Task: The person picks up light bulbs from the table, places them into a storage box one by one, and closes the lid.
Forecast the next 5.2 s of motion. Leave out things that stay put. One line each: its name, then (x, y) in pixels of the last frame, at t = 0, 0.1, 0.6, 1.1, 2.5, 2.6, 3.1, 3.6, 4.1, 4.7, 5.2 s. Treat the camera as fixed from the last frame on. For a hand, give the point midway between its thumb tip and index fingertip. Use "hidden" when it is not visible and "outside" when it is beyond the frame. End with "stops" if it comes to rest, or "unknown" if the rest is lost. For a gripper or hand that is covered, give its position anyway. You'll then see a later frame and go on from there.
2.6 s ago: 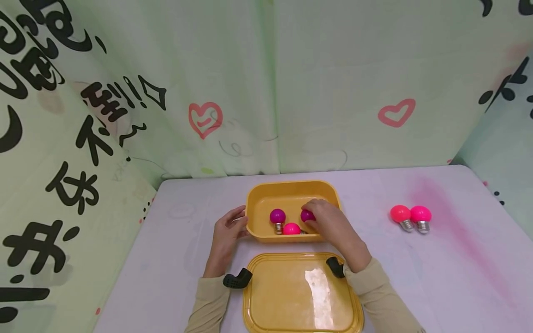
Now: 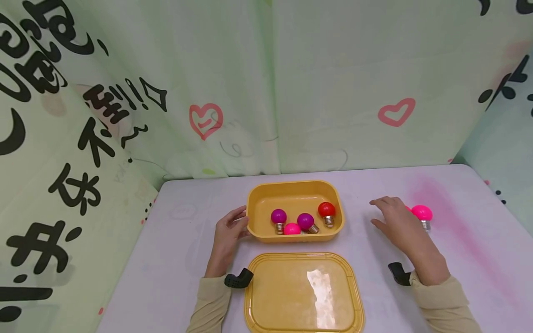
coral pink light bulb: hidden hidden hidden (399, 215) (366, 204) (362, 203) (343, 196) (323, 198) (314, 199) (310, 201) (309, 203)
right hand: (376, 213) (379, 214) (390, 212) (397, 212) (367, 205) (363, 204) (344, 198) (326, 199) (317, 199) (312, 201) (311, 202)

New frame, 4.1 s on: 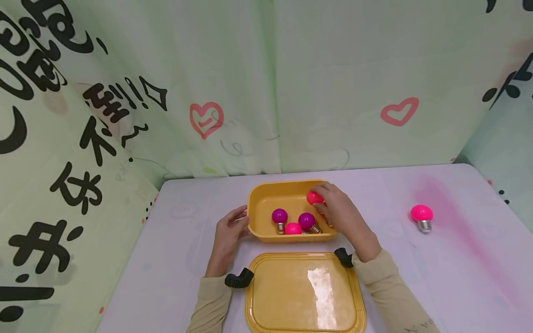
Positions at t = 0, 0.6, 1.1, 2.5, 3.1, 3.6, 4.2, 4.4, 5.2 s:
right hand: (318, 198) (313, 200) (313, 202) (338, 200) (363, 201) (390, 201) (408, 205) (412, 206) (420, 210)

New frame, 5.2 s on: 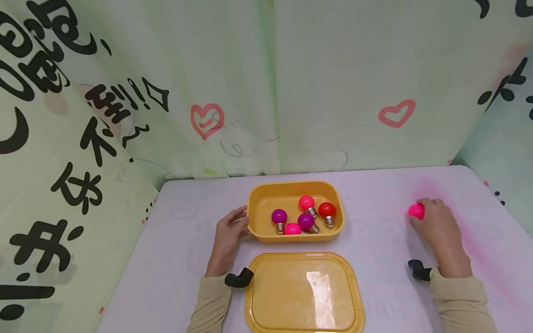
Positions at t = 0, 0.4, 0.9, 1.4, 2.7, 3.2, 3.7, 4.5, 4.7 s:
hot pink light bulb: (417, 212) (406, 206) (388, 201) (358, 198) (300, 199) (292, 201) (289, 204) (284, 207) (283, 208)
right hand: (418, 211) (405, 205) (387, 200) (360, 199) (304, 199) (296, 200) (293, 202) stops

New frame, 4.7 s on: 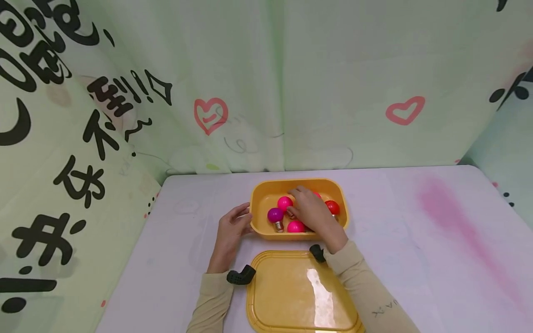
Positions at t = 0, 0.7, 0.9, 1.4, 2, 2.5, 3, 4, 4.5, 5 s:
yellow box lid: (306, 291) (306, 291) (306, 291) (306, 291) (306, 291) (306, 291) (306, 291) (306, 292) (306, 288) (304, 277)
left hand: (259, 207) (257, 207) (254, 210) (251, 222) (249, 240) (253, 254) (256, 260) (260, 269) (258, 267) (254, 255)
right hand: (295, 201) (305, 203) (312, 206) (336, 214) (355, 232) (361, 251) (358, 265) (358, 270) (361, 266) (359, 255)

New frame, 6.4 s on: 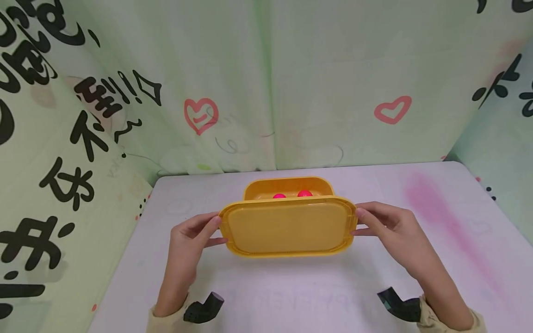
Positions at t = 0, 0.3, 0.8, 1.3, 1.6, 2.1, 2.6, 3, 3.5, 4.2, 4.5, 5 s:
yellow box lid: (288, 227) (288, 219) (288, 215) (289, 212) (290, 211) (290, 208) (289, 207) stops
left hand: (229, 215) (227, 209) (227, 205) (230, 205) (235, 206) (237, 210) (242, 211) (243, 209) (250, 204) stops
right hand: (356, 210) (357, 204) (358, 199) (354, 199) (354, 199) (350, 194) (347, 197) (344, 196) (345, 191) (341, 190) stops

